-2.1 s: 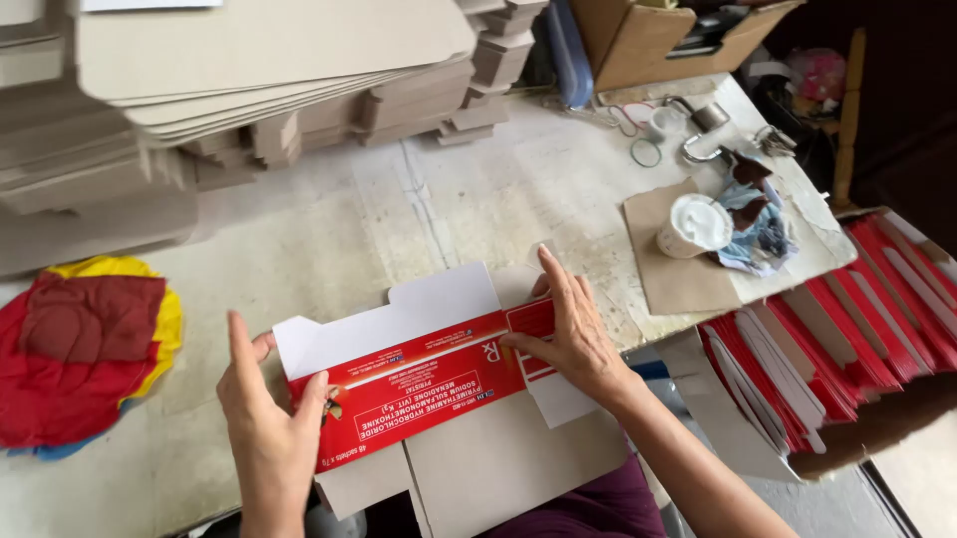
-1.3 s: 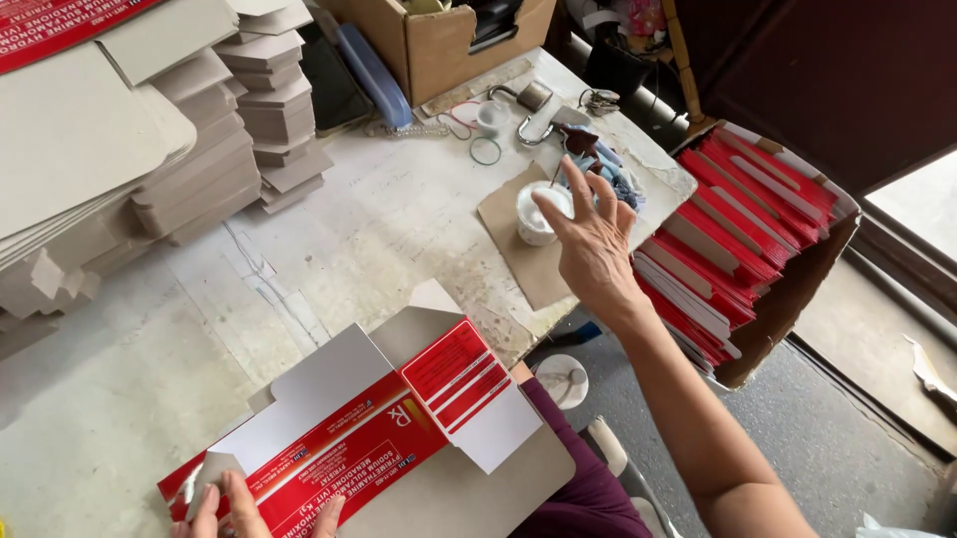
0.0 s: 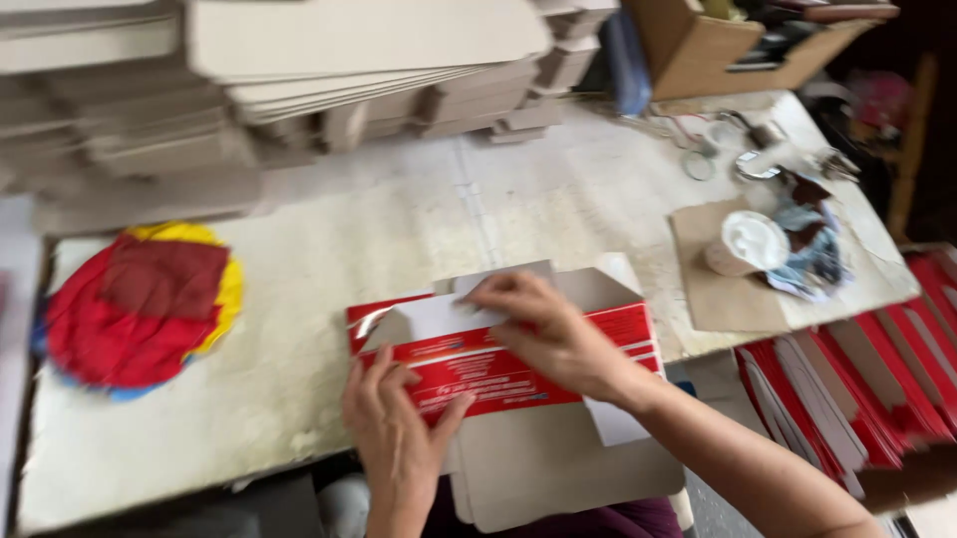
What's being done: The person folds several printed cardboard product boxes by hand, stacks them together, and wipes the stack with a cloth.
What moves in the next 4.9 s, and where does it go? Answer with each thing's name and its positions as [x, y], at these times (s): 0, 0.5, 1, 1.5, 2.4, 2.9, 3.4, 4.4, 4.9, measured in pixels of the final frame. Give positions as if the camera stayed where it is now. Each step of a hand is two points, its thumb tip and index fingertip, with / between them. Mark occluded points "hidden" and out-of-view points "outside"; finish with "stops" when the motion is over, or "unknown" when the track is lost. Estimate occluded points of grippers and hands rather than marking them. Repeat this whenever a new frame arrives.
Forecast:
red and white printed cardboard box: [508, 383] [520, 386] [501, 417] [515, 436] [485, 422] [491, 399] [336, 411] stops
red and white printed cardboard box: [359, 22] [359, 22] [359, 22] [359, 22] [359, 22] [359, 22] [360, 38] [577, 369] [575, 384]
left hand: [465, 398]/[400, 371] [475, 405]/[404, 377] [480, 299]/[469, 226] [527, 407]/[496, 407] [449, 364]/[445, 376] [508, 368]/[471, 301] [503, 371]/[466, 306] [377, 352]/[382, 332] [417, 358]/[409, 318]
right hand: [503, 334]/[468, 302] [529, 342]/[501, 332] [608, 317]/[701, 248] [547, 370]/[513, 238] [583, 307]/[557, 232] [468, 171]/[471, 70] [318, 37]/outside [723, 275]/[793, 186] [718, 281]/[723, 183]

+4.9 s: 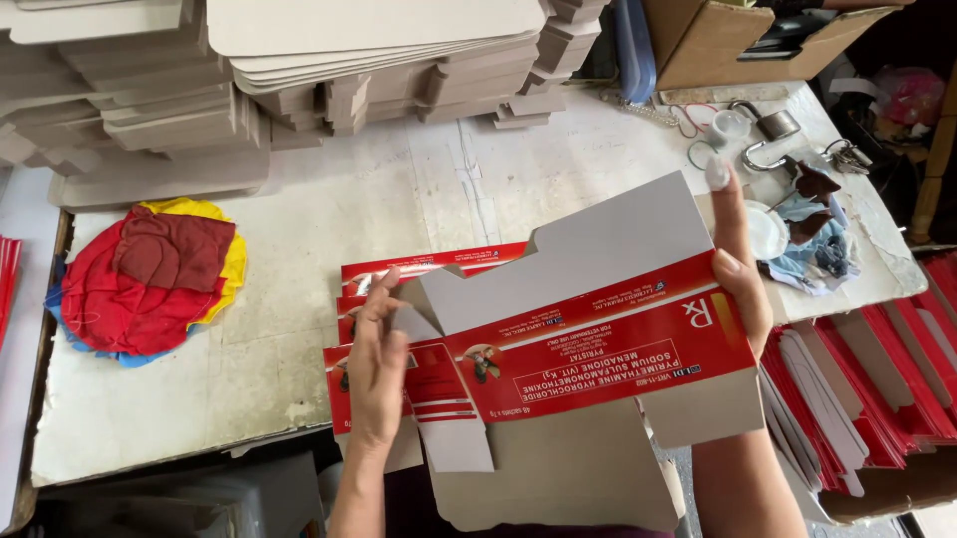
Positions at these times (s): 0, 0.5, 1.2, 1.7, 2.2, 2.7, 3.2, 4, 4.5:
red and white printed cardboard box: [568, 366] [485, 410] [462, 363] [497, 356] [500, 358] [504, 355] [501, 349] [487, 389] [517, 405]
left hand: [411, 335]/[406, 298] [359, 376]/[388, 363] [358, 327]/[281, 268] [458, 385]/[366, 333] [457, 385]/[384, 319] [458, 389]/[388, 321] [466, 378]/[394, 352] [466, 286]/[476, 217] [530, 396]/[498, 386]
right hand: [710, 261]/[719, 166] [561, 291]/[597, 227] [534, 327]/[582, 242] [565, 312]/[622, 215] [639, 265]/[639, 230] [650, 269]/[617, 263] [452, 334]/[383, 300] [619, 310]/[705, 244] [555, 362]/[531, 225]

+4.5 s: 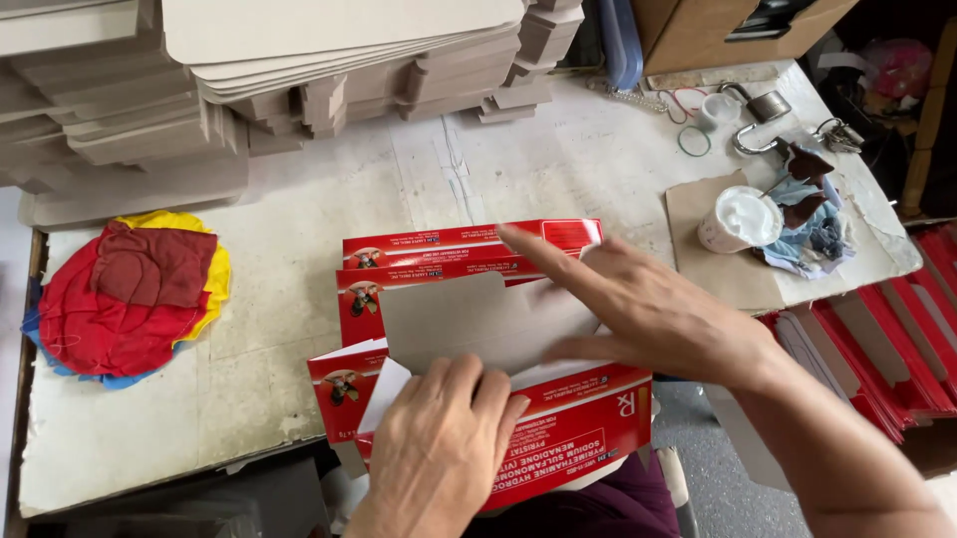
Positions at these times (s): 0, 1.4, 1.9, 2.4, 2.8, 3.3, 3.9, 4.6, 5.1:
red and white printed cardboard box: [508, 418] [464, 385] [333, 408] stops
red and white printed cardboard box: [344, 18] [344, 18] [411, 222] [456, 361] [569, 349] [561, 373] [458, 388] [474, 377] [486, 377]
left hand: [525, 402]/[492, 393] [502, 366]/[465, 293] [493, 368]/[452, 295] [456, 341]/[422, 281] [390, 329]/[376, 282] [367, 341]/[361, 310] [302, 371]/[337, 343] [434, 393]/[336, 332] [434, 394]/[366, 330]
right hand: [549, 367]/[517, 229] [417, 151]/[390, 45] unknown

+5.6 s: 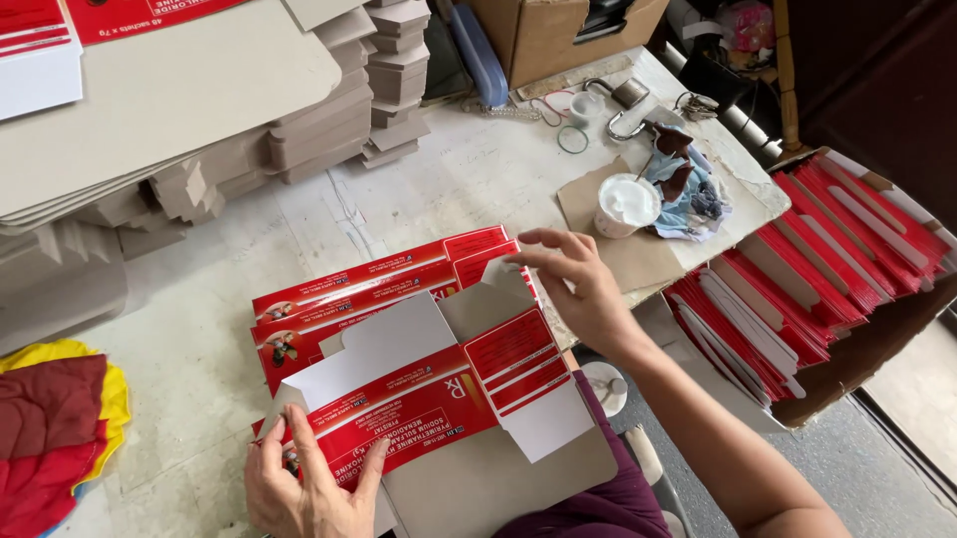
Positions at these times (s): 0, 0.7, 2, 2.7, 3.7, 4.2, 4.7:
red and white printed cardboard box: [262, 436] [262, 436] [262, 436] [262, 436] [423, 379] hidden hidden
red and white printed cardboard box: [237, 516] [237, 516] [237, 516] [237, 516] [432, 399] hidden hidden
red and white printed cardboard box: [426, 415] [426, 410] [426, 456] [466, 456] [436, 433] [416, 394] [414, 386]
red and white printed cardboard box: [157, 45] [157, 45] [157, 45] [157, 45] [157, 45] [157, 45] [295, 219]
red and white printed cardboard box: [381, 273] [381, 273] [381, 273] [381, 273] [380, 265] [392, 309] [392, 309]
red and white printed cardboard box: [344, 317] [344, 317] [344, 317] [344, 317] [393, 313] [396, 328] [396, 328]
left hand: [381, 445]/[291, 406] [384, 437]/[313, 442] [399, 404]/[384, 395] [464, 423]/[434, 423] [426, 442]/[383, 389] [407, 352]/[350, 318] [410, 349]/[349, 318]
right hand: [541, 277]/[511, 261] [444, 325]/[405, 316] [490, 439]/[427, 323] [463, 394]/[388, 312] [441, 307]/[401, 199] [229, 186]/[131, 60] unknown

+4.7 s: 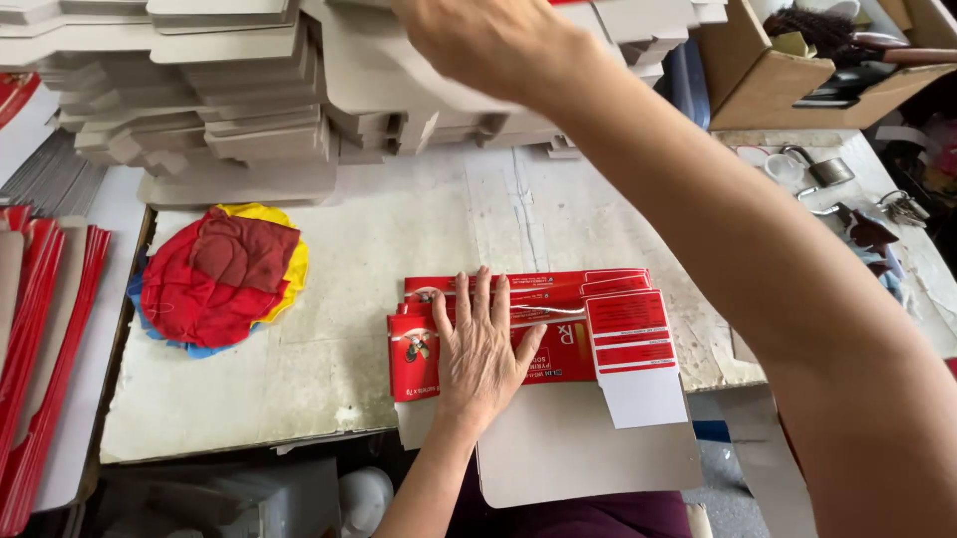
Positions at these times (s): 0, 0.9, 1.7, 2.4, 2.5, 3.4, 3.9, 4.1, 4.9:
red and white printed cardboard box: [540, 212] [553, 381] [610, 379] [525, 374] [529, 356] [545, 371] [545, 368] [547, 362] [557, 369]
left hand: [541, 322]/[495, 274] [468, 300]/[437, 248] [414, 316]/[432, 290] [419, 321]/[405, 296] [425, 314]/[382, 267] [513, 382]/[432, 309] [509, 381]/[445, 312] [510, 376]/[450, 308] [503, 386]/[442, 317]

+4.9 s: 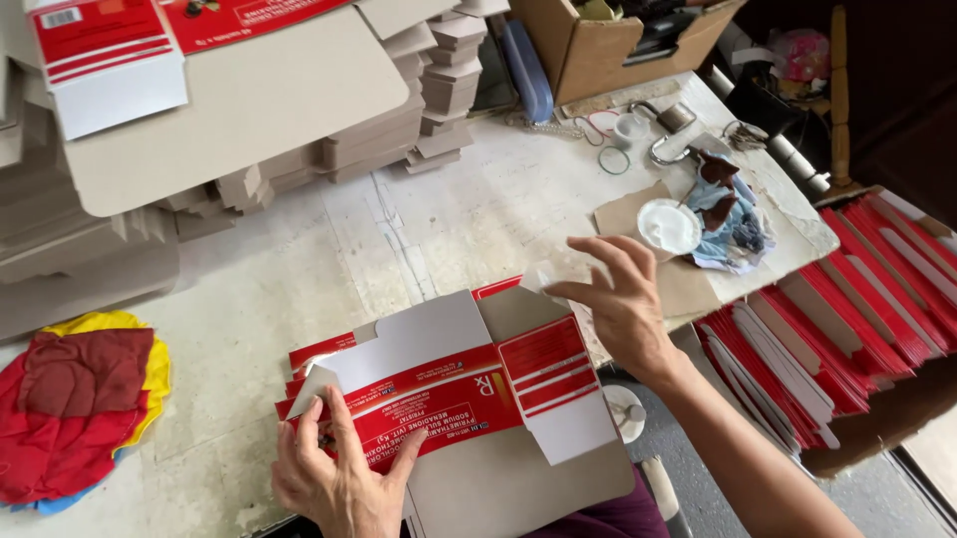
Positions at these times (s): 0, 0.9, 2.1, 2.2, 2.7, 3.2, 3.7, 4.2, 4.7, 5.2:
red and white printed cardboard box: [456, 411] [456, 398] [468, 458] [477, 465] [477, 453] [441, 431] [265, 510] stops
red and white printed cardboard box: [232, 48] [232, 48] [232, 48] [232, 48] [232, 48] [232, 48] [259, 75] [324, 266] [459, 414] [542, 401]
left hand: [419, 436]/[330, 390] [424, 427]/[335, 423] [473, 453]/[437, 445] [481, 454]/[446, 454] [475, 422]/[449, 426] [392, 383]/[352, 344] [467, 389]/[413, 330] [462, 387]/[424, 358] [373, 379]/[363, 344] [361, 401]/[327, 354]
right hand: [578, 276]/[547, 283] [387, 402]/[319, 385] [519, 430]/[466, 329] [494, 399]/[428, 308] [485, 396]/[419, 300] [482, 339]/[470, 285] [204, 99]/[65, 63] [274, 401]/[113, 417] [542, 294]/[571, 204] [661, 276]/[695, 151]

